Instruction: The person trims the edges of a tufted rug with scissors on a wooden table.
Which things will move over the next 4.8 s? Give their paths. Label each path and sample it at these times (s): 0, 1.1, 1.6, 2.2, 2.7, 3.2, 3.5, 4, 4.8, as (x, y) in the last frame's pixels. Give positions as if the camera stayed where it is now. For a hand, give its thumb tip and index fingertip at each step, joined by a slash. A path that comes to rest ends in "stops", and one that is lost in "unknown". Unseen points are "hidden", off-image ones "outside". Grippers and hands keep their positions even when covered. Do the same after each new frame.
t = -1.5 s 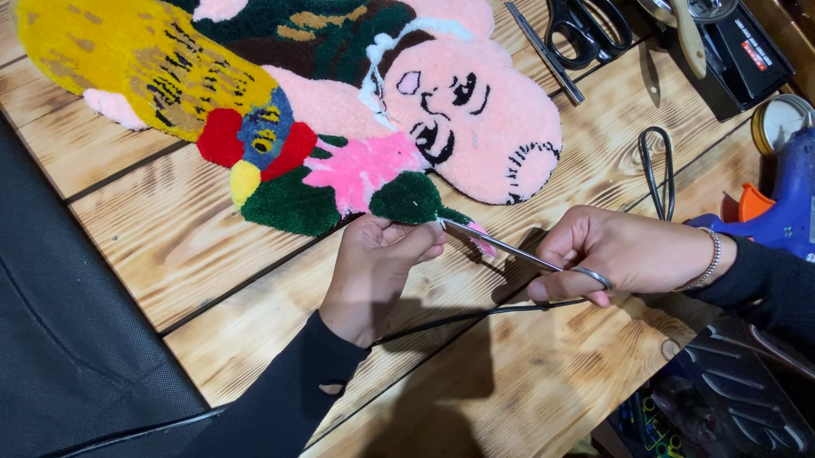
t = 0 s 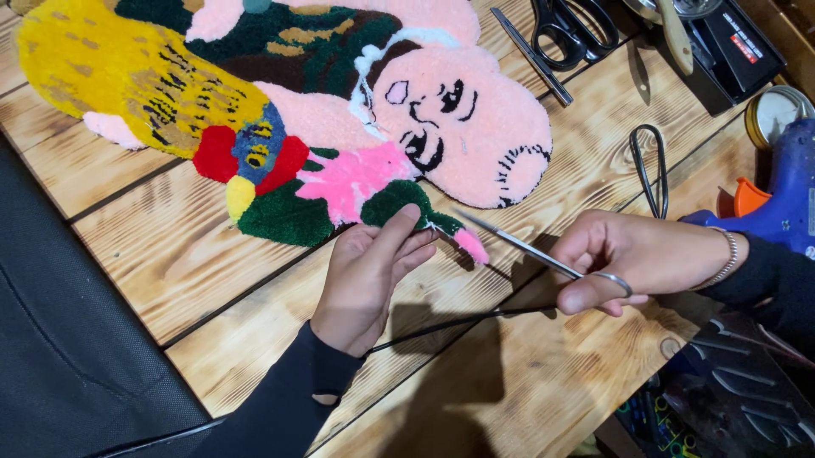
colorful tufted rug: (288, 79) (275, 76) (275, 74) (257, 76) (257, 74) (250, 77) (254, 74) (258, 76) (248, 74)
slim silver scissors: (541, 256) (487, 191) (492, 183) (508, 286) (510, 285) (508, 284) (496, 298) (464, 304) (457, 296)
left hand: (410, 212)/(428, 229) (396, 207)/(392, 228) (400, 206)/(398, 223) (424, 227)/(424, 214) (422, 230)/(403, 220) (425, 233)/(426, 224) (396, 200)/(414, 212) (398, 204)/(413, 220) (403, 190)/(415, 209)
right hand: (566, 307)/(586, 312) (472, 245)/(467, 228) (475, 234)/(462, 226) (517, 345)/(538, 336) (514, 336)/(550, 343) (515, 337)/(562, 348) (493, 350)/(516, 364) (447, 341)/(462, 362) (456, 320)/(453, 364)

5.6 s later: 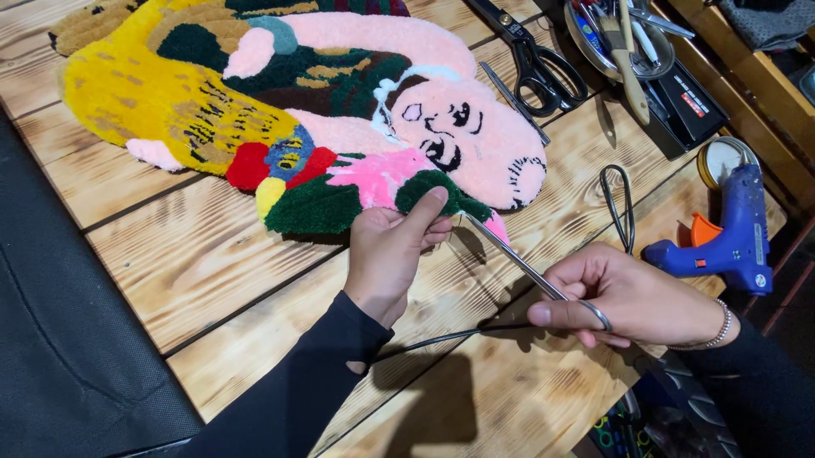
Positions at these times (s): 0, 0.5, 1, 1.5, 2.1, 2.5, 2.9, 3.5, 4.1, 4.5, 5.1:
slim silver scissors: (535, 274) (543, 257) (541, 247) (539, 239) (528, 233) (522, 237) (521, 237) (520, 238) (515, 242) (509, 246) (514, 249)
left hand: (440, 194)/(444, 220) (440, 191)/(446, 221) (440, 192)/(444, 217) (436, 195)/(442, 217) (420, 204)/(433, 219) (416, 211)/(430, 222) (413, 211)/(430, 223) (411, 213)/(428, 224) stops
right hand: (531, 317)/(550, 332) (556, 298)/(586, 312) (562, 276)/(579, 291) (563, 273)/(590, 277) (563, 263)/(583, 260) (552, 273)/(575, 262) (552, 274)/(577, 255) (542, 274)/(576, 263) (534, 280)/(573, 266) (527, 278)/(572, 263) (535, 291)/(569, 278)

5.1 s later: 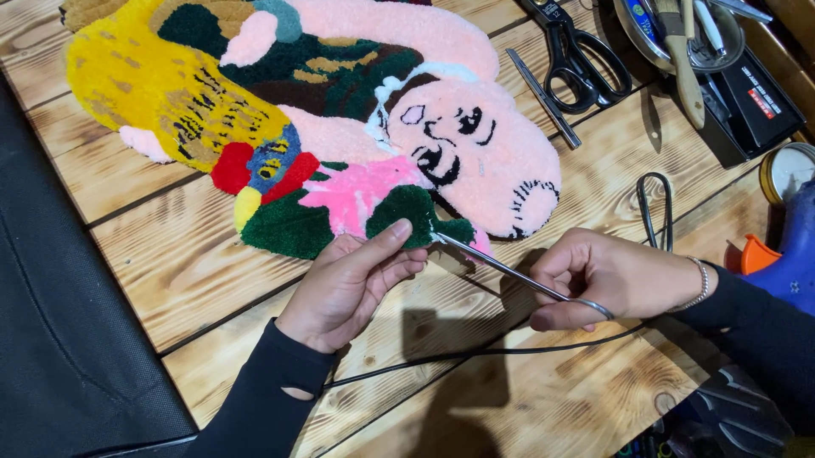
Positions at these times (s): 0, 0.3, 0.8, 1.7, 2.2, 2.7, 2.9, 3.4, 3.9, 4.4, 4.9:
colorful tufted rug: (301, 102) (312, 98) (321, 97) (321, 96) (320, 95) (330, 90) (333, 91) (332, 90) (333, 89) (335, 87) (339, 86)
slim silver scissors: (518, 275) (522, 319) (514, 306) (494, 298) (472, 301) (473, 295) (472, 297) (472, 292) stops
left hand: (395, 227)/(415, 244) (421, 220)/(437, 235) (432, 211)/(453, 219) (428, 207)/(447, 219) (426, 204)/(444, 217) (432, 202)/(448, 210) (433, 203)/(450, 212) (433, 202)/(451, 212) (432, 200)/(447, 209) stops
right hand: (538, 326)/(580, 315) (518, 381)/(553, 376) (500, 350)/(536, 365) (480, 340)/(506, 358) (450, 329)/(458, 353) (446, 331)/(464, 355) (446, 324)/(460, 349) (448, 318)/(461, 348) (448, 318)/(469, 350) (444, 326)/(462, 349) (450, 321)/(468, 348)

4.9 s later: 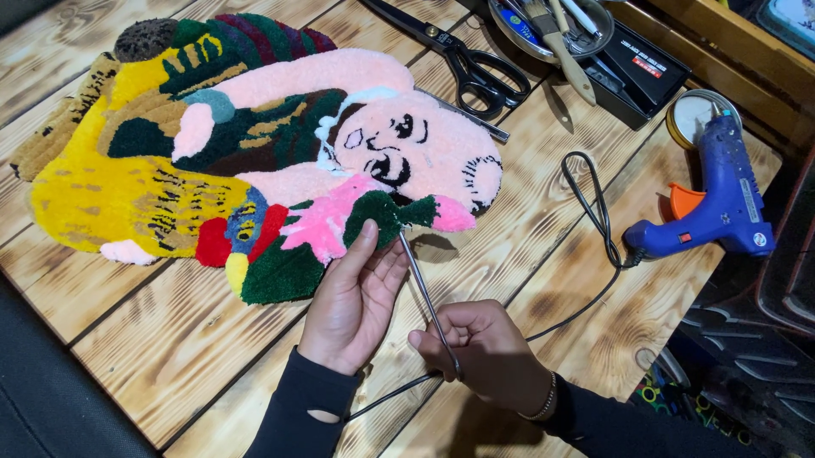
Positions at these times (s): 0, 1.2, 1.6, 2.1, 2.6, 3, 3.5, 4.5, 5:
colorful tufted rug: (256, 158) (236, 176) (237, 179) (240, 175) (243, 175) (238, 179) (233, 182) (222, 187) (223, 189)
slim silver scissors: (428, 302) (449, 242) (443, 267) (465, 215) (485, 161) (471, 144) (412, 117) (429, 183) (427, 190)
left hand: (365, 228)/(384, 232) (369, 227)/(383, 227) (367, 226)/(379, 226) (366, 224)/(384, 226) (363, 220)/(382, 228) (412, 254)/(420, 262) (346, 222)/(332, 174) (336, 220)/(342, 178) (342, 222)/(347, 181)
right hand: (416, 337)/(440, 358) (410, 233)/(429, 227) (403, 234)/(425, 229) (405, 232)/(409, 216) (406, 228)/(401, 214) (402, 204)/(424, 193) (368, 194)/(390, 180) (451, 201)/(459, 178) (452, 203)/(458, 186)

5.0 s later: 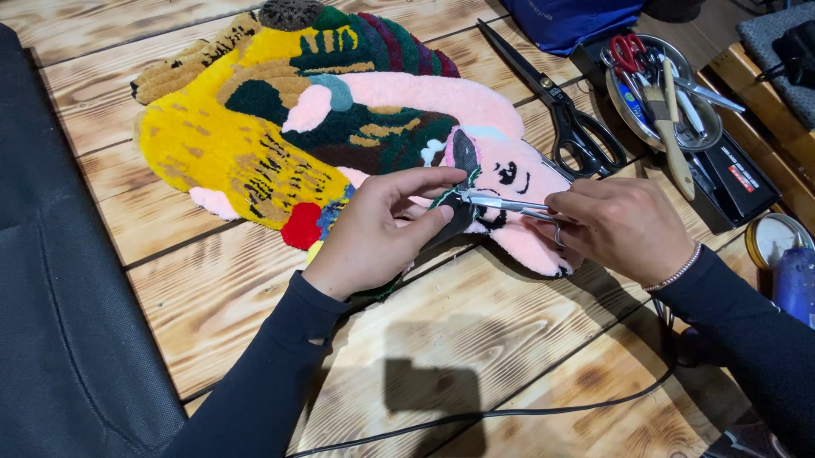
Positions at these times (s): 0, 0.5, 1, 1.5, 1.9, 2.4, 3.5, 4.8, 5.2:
colorful tufted rug: (346, 150) (343, 148) (348, 147) (348, 146) (347, 146) (349, 146) (333, 147) (326, 155) (324, 156)
slim silver scissors: (520, 207) (516, 204) (513, 204) (506, 236) (505, 234) (518, 228) (524, 224) (510, 229) (511, 225)
left hand: (449, 216)/(463, 178) (448, 212)/(463, 176) (451, 212)/(464, 175) (448, 207)/(461, 173) (448, 208)/(463, 171) (448, 208)/(462, 170) (445, 237)/(453, 211) (443, 245)/(455, 221) (443, 246)/(454, 221)
right hand: (543, 228)/(553, 213) (548, 225)/(558, 212) (507, 243)/(530, 232) (505, 278)/(549, 277) (502, 270)/(536, 270) (503, 271)/(539, 266) (567, 261)/(560, 215) (533, 257)/(539, 230) (550, 247)/(536, 220)

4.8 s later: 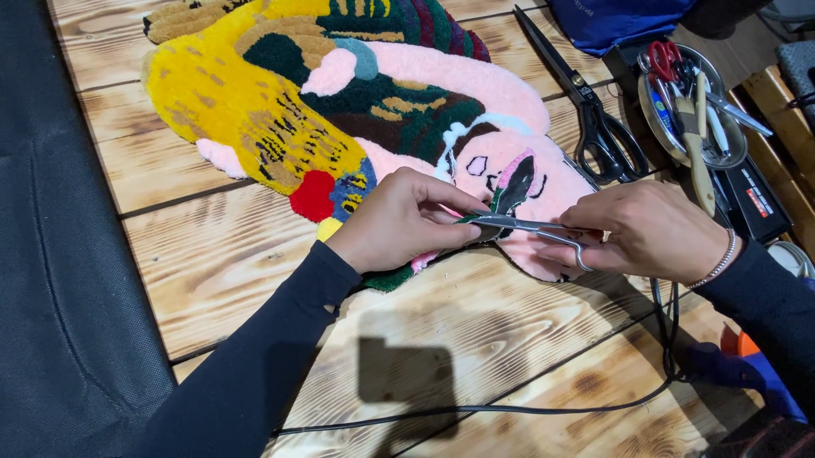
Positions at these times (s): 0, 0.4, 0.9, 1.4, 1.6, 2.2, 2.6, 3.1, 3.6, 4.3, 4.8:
slim silver scissors: (535, 228) (535, 225) (549, 228) (564, 226) (562, 229) (565, 231) (566, 231) (567, 232) (572, 230) stops
left hand: (472, 235)/(487, 213) (472, 237)/(485, 213) (471, 237)/(484, 214) (468, 241)/(483, 219) (470, 244)/(484, 222) (474, 238)/(489, 212) (475, 245)/(474, 230) (475, 247)/(475, 229) stops
right hand: (555, 259)/(564, 233) (572, 251)/(562, 222) (604, 257)/(583, 221) (607, 253)/(602, 228) (612, 258)/(636, 235) (611, 260)/(623, 232) (611, 256)/(622, 229) (618, 255)/(647, 230) stops

